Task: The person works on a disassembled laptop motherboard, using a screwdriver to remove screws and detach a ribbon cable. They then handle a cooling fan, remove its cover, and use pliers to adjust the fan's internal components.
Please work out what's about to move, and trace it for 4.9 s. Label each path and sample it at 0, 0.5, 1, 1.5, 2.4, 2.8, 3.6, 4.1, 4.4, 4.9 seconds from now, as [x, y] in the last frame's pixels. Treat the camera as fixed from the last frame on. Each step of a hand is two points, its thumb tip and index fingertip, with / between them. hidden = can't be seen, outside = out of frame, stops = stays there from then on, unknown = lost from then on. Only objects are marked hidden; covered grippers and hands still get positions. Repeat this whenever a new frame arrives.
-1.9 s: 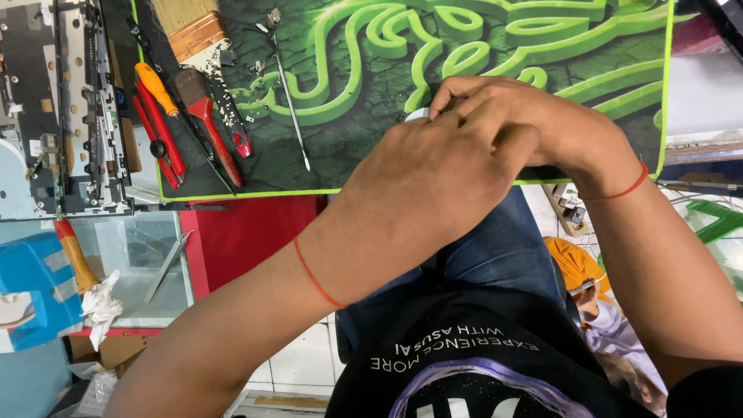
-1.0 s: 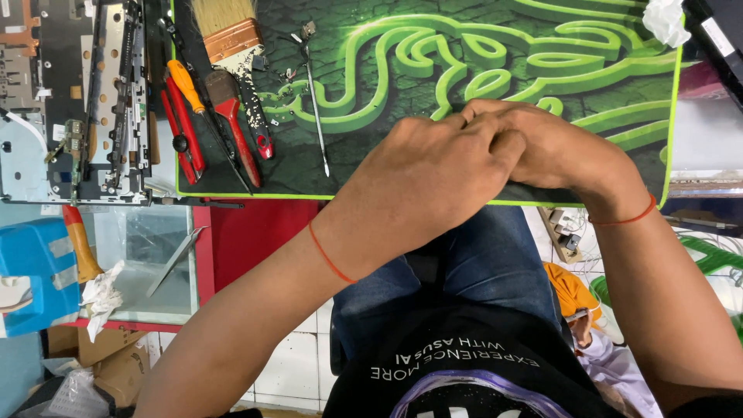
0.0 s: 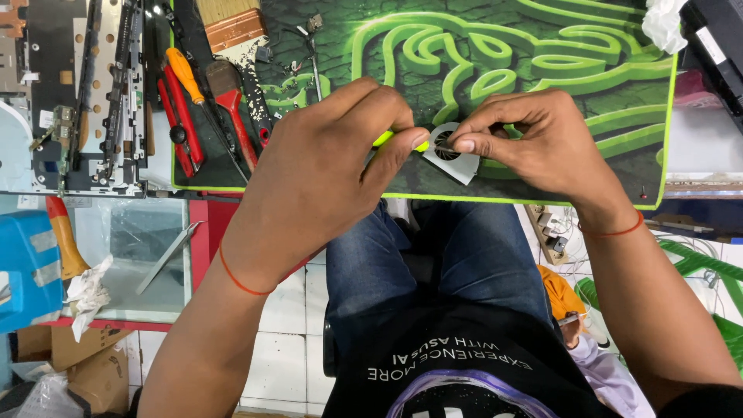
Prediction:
neon green screwdriver: [389, 139] [348, 119] [320, 122] [278, 145] [334, 100] [359, 108] [360, 122] stops
black laptop cooling fan: [452, 151] [452, 151] [452, 151] [452, 151] [454, 148] [454, 150] [456, 184] [471, 217] [481, 230] [476, 227]
silver metal fan cover: [453, 153] [453, 153] [453, 153] [453, 153] [455, 149] [455, 152] [456, 186] [463, 218] [471, 232] [465, 228]
left hand: [422, 135]/[397, 138] [374, 107]/[355, 117] [334, 107]/[321, 122] [281, 133]/[272, 144] [338, 107]/[328, 95] [371, 133]/[357, 125] [419, 204]/[415, 197] [441, 216]/[453, 213] [468, 266]/[467, 203] [463, 241]/[466, 187]
right hand: [453, 144]/[453, 143] [431, 129]/[437, 127] [483, 180]/[474, 175] [435, 132]/[444, 131] [425, 170]/[444, 110] [440, 181]/[466, 101] [444, 233]/[544, 171] [459, 263]/[486, 191] [472, 270]/[479, 193] [480, 260]/[481, 190]

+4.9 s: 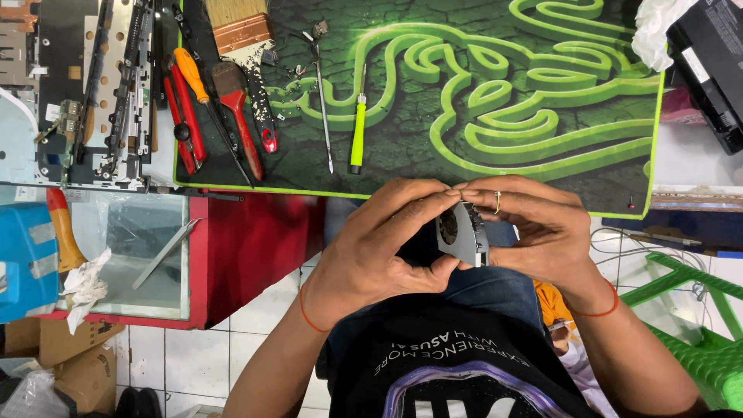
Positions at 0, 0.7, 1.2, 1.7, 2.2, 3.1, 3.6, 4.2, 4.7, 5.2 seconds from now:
black laptop cooling fan: [468, 232] [464, 227] [481, 187] [462, 186] [462, 150] [463, 145] [457, 145] [465, 140] stops
silver metal fan cover: [457, 233] [453, 233] [469, 189] [455, 186] [456, 144] [458, 139] [452, 139] [461, 134] [462, 133] [456, 130]
curved metal tweezers: [166, 252] [166, 252] [172, 246] [179, 240] [438, 205] [433, 188] [430, 188] [436, 190] [448, 178] [448, 173]
left hand: [454, 245]/[458, 193] [446, 237]/[451, 196] [174, 238]/[144, 215] [176, 262]/[167, 268] [430, 237]/[422, 208] [426, 218]/[417, 195] [425, 215]/[417, 192] [422, 218]/[417, 196] [437, 200]/[432, 177] [433, 195]/[430, 174]
right hand: [471, 264]/[473, 197] [485, 259]/[466, 183] [469, 235]/[489, 149] [441, 224]/[471, 158] [432, 164]/[479, 126] [429, 160]/[477, 124] [429, 159]/[474, 125] [441, 152]/[505, 117] [442, 150]/[504, 124] [446, 154]/[504, 117]

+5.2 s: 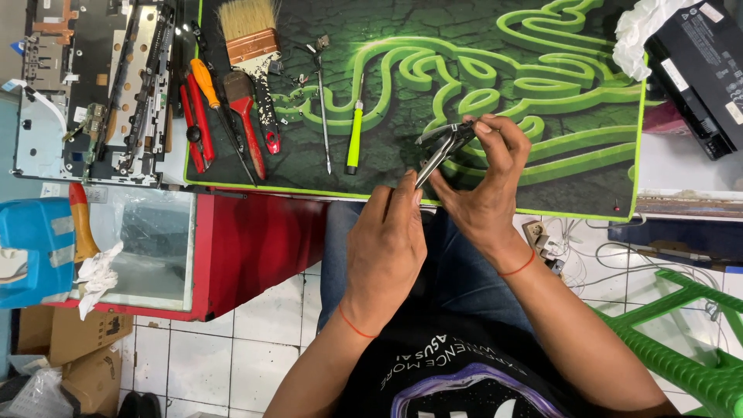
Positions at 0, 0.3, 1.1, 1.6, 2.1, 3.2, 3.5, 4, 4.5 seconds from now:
black laptop cooling fan: [454, 143] [448, 145] [447, 151] [453, 145] [480, 140] [472, 144] [464, 149] [457, 152] [457, 158]
silver metal fan cover: [439, 132] [425, 136] [459, 113] [379, 56] [394, 36] [394, 46] stops
curved metal tweezers: [428, 171] [412, 161] [426, 133] [349, 16] outside [423, 154] [410, 185] [415, 178] [416, 178]
left hand: [416, 192]/[414, 172] [412, 171]/[410, 162] [430, 145]/[422, 137] [359, 46]/[366, 57] [369, 13]/[352, 32] [406, 173]/[406, 158] [403, 188]/[402, 176] [393, 175]/[408, 175] [381, 174]/[407, 175]
right hand: [433, 157]/[481, 120] [429, 155]/[481, 117] [426, 165]/[481, 126] [427, 172]/[496, 107] [455, 180]/[488, 103] [444, 182]/[495, 104] [446, 185]/[483, 115] [444, 184]/[468, 121] [447, 188]/[463, 127]

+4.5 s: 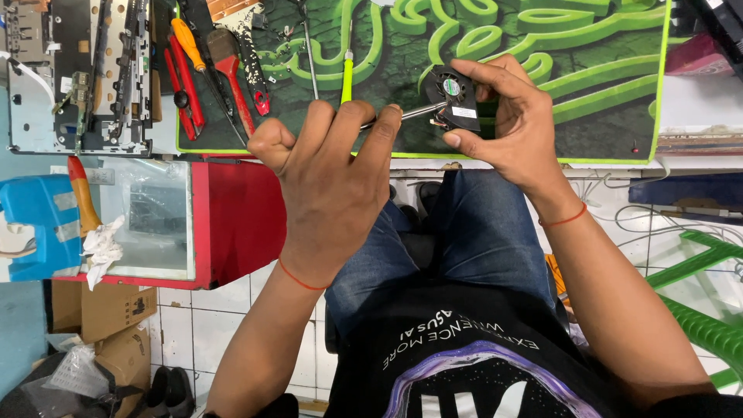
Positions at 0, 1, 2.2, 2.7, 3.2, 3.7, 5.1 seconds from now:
black laptop cooling fan: [453, 99] [453, 98] [522, 64] [508, 67] [491, 93] [482, 106] [470, 105]
curved metal tweezers: [403, 116] [399, 108] [417, 88] [411, 88] hidden hidden [408, 104]
left hand: [366, 114]/[393, 112] [377, 101]/[387, 112] [407, 98]/[397, 118] [434, 91]/[436, 91] [497, 113]/[468, 85] [476, 108]/[458, 106] [229, 84]/[221, 92]
right hand: [443, 134]/[458, 64] [446, 134]/[457, 63] [572, 75]/[490, 52] [545, 84]/[476, 57] [516, 123]/[471, 95] [511, 137]/[462, 101] [515, 115]/[462, 70]

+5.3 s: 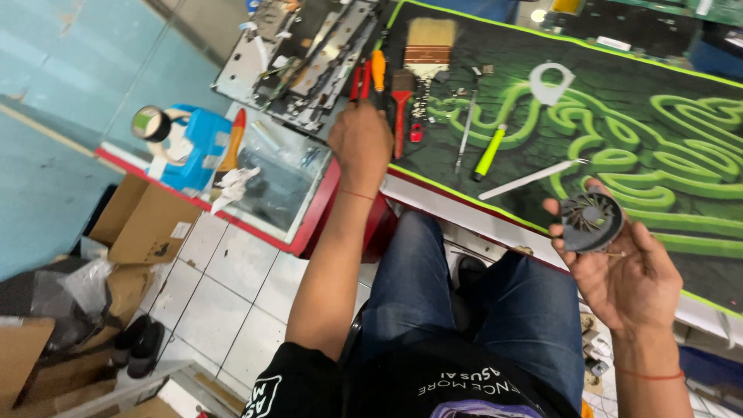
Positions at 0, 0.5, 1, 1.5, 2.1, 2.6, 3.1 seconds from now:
black laptop cooling fan: [591, 221] [471, 249] [354, 266] [285, 262] [245, 294] [208, 294] [195, 298]
paintbrush with red-tipped yellow handle: [233, 145] [235, 146] [229, 147] [160, 188] [187, 337] [172, 357] [151, 367]
left hand: [381, 114]/[370, 117] [231, 167]/[220, 173] [234, 172]/[199, 161] [177, 215]/[163, 196] [183, 323]/[199, 306] [165, 334]/[178, 316] [157, 347]/[173, 318]
right hand: [635, 223]/[587, 185] [498, 247]/[460, 214] [359, 289]/[358, 225] [284, 285]/[272, 242] [261, 319]/[229, 264] [221, 320]/[197, 270] [208, 320]/[181, 275]

